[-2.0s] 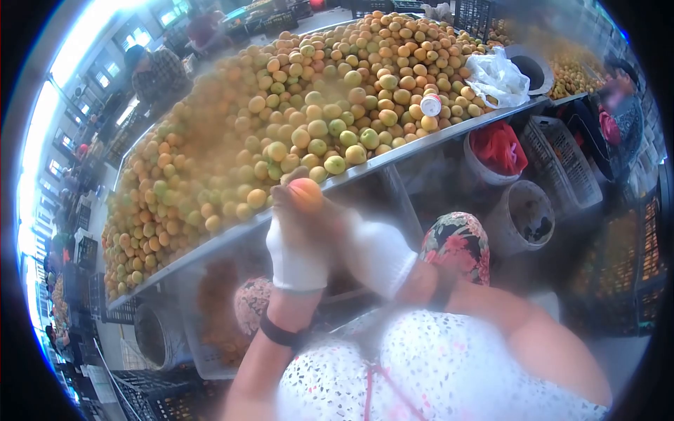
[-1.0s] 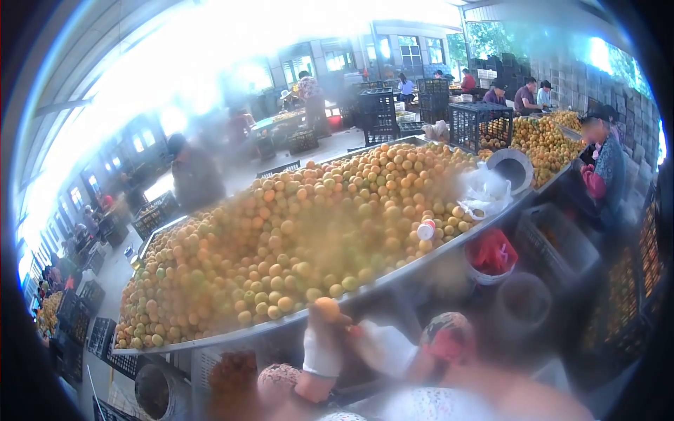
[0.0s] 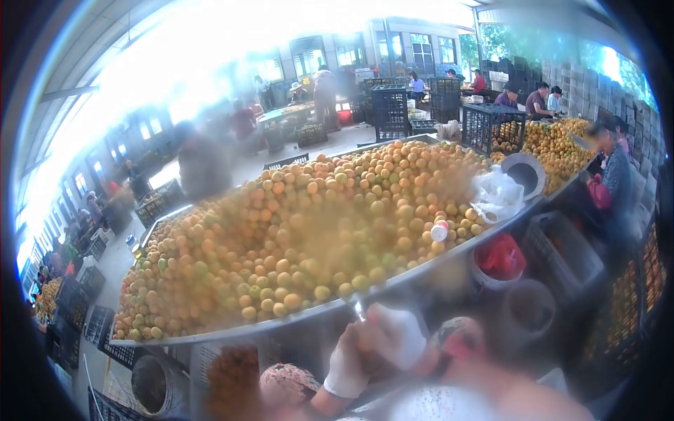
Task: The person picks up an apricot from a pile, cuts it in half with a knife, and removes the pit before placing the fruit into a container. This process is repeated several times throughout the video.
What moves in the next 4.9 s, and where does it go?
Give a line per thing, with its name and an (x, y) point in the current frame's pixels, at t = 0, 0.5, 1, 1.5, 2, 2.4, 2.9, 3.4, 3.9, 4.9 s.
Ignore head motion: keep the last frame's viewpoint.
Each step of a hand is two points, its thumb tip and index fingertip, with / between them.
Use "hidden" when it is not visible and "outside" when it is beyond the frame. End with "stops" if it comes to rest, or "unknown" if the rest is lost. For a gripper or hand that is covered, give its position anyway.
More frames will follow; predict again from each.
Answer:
red-handled curved knife: (360, 315) (346, 342) (389, 333) (393, 323) (405, 315) (411, 320) (447, 323) (448, 319) (422, 309) (400, 315)
orange-red apricot: (376, 343) (377, 350) (378, 357) (372, 362) (385, 350) (369, 345) (368, 346) (370, 349) hidden hidden
left hand: (350, 322)/(369, 331) (346, 330)/(369, 329) (382, 354)/(389, 342) (386, 359)/(372, 333) (383, 336)/(392, 323) (374, 351)/(369, 318) (375, 352)/(371, 322) (384, 357)/(383, 328) (381, 334)/(381, 326) (296, 309)/(287, 294)
right hand: (361, 325)/(370, 327) (349, 353)/(359, 338) (385, 343)/(393, 331) (388, 335)/(389, 329) (398, 326)/(401, 314) (406, 333)/(408, 334) (406, 324)/(405, 321) (417, 311)/(413, 337) (413, 292)/(409, 306) (380, 322)/(382, 324)

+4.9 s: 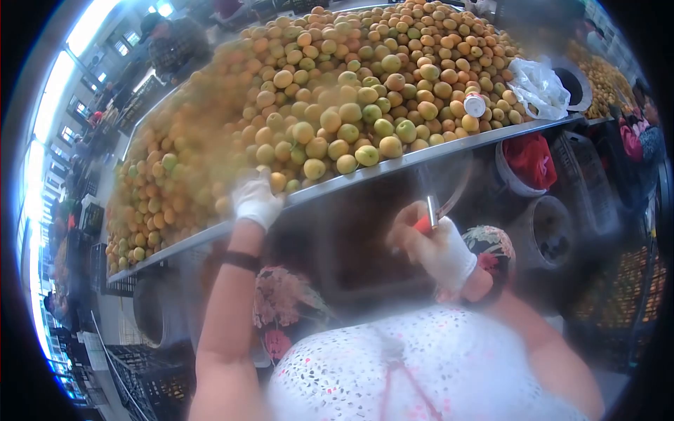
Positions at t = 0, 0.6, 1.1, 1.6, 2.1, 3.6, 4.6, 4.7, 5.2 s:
red-handled curved knife: (429, 220) (422, 193) (411, 190) (400, 248) (426, 292) (430, 304) (427, 305) (427, 301) (433, 289)
yellow-green apricot: hidden (303, 130) (328, 160) (365, 250) (389, 303) (367, 262) (344, 278) (347, 274) (352, 284)
left hand: (279, 195)/(266, 176) (308, 138)/(299, 118) (331, 179)/(329, 136) (377, 293)/(374, 214) (390, 337)/(402, 272) (380, 306)/(360, 215) (366, 301)/(344, 244) (369, 295)/(345, 240) (356, 303)/(351, 246)
right hand: (398, 227)/(400, 230) (399, 202)/(403, 209) (410, 204)/(402, 205) (393, 270)/(401, 261) (421, 323)/(414, 305) (429, 320)/(416, 313) (427, 322)/(430, 311) (429, 316)/(434, 306) (431, 305)/(431, 296)

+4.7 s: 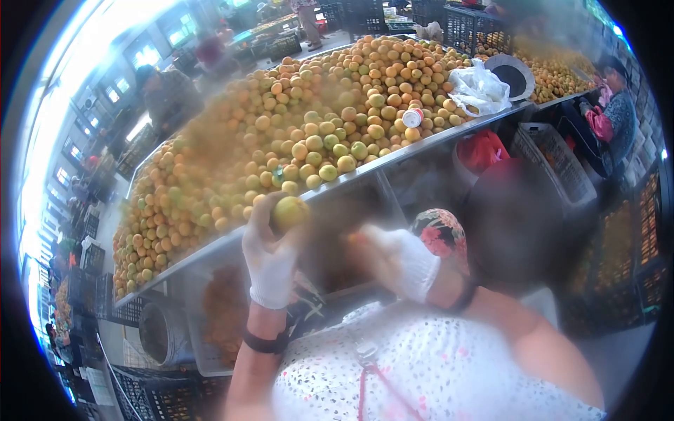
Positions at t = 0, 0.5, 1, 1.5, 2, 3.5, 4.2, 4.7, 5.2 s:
red-handled curved knife: (353, 239) (355, 230) (351, 236) (341, 238) (329, 227) (320, 213) (311, 181) (279, 206) (366, 154)
yellow-green apricot: (291, 214) (292, 216) (303, 212) (300, 216) (297, 204) (272, 194) hidden hidden (304, 222)
left hand: (303, 225)/(289, 196) (291, 219)/(293, 199) (300, 224)/(299, 192) (298, 225)/(299, 199) (279, 208)/(307, 197) (258, 196)/(292, 198) (299, 211)/(320, 189) (281, 209)/(303, 197) (276, 209)/(311, 204)
right hand: (355, 248)/(362, 245) (355, 239)/(359, 238) (347, 247)/(350, 250) (340, 246)/(344, 248) (326, 239)/(336, 230) (316, 220)/(320, 214) (302, 199)/(304, 195) (300, 219)/(299, 200) (325, 178)/(327, 175)

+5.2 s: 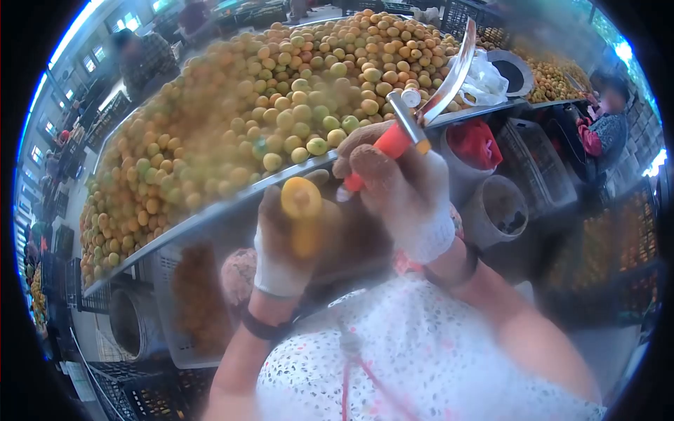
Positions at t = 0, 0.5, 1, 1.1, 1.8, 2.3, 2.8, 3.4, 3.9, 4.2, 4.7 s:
red-handled curved knife: (405, 131) (416, 191) (416, 190) (414, 186) (409, 164) (405, 176) (402, 170) (396, 154) (376, 137) (389, 129) (330, 204)
yellow-green apricot: (302, 205) (305, 205) (305, 199) (305, 200) (307, 207) (311, 202) (317, 222) (329, 207) (324, 197) (331, 201) (314, 203)
left hand: (269, 187)/(312, 184) (277, 190)/(303, 189) (302, 198)/(309, 180) (302, 200)/(307, 181) (302, 207)/(318, 191) (309, 198)/(322, 184) (294, 206)/(329, 203) (340, 214)/(336, 190) (316, 184)/(331, 176) (323, 181)/(339, 189) (316, 197)/(335, 196)
right hand: (350, 153)/(350, 151) (337, 179)/(334, 191) (338, 180)/(331, 190) (343, 169)/(335, 183) (360, 154)/(363, 188) (345, 160)/(346, 195) (353, 162)/(354, 193) (385, 118)/(379, 151) (368, 108)/(373, 144) (373, 109)/(374, 141) (291, 203)/(303, 201)

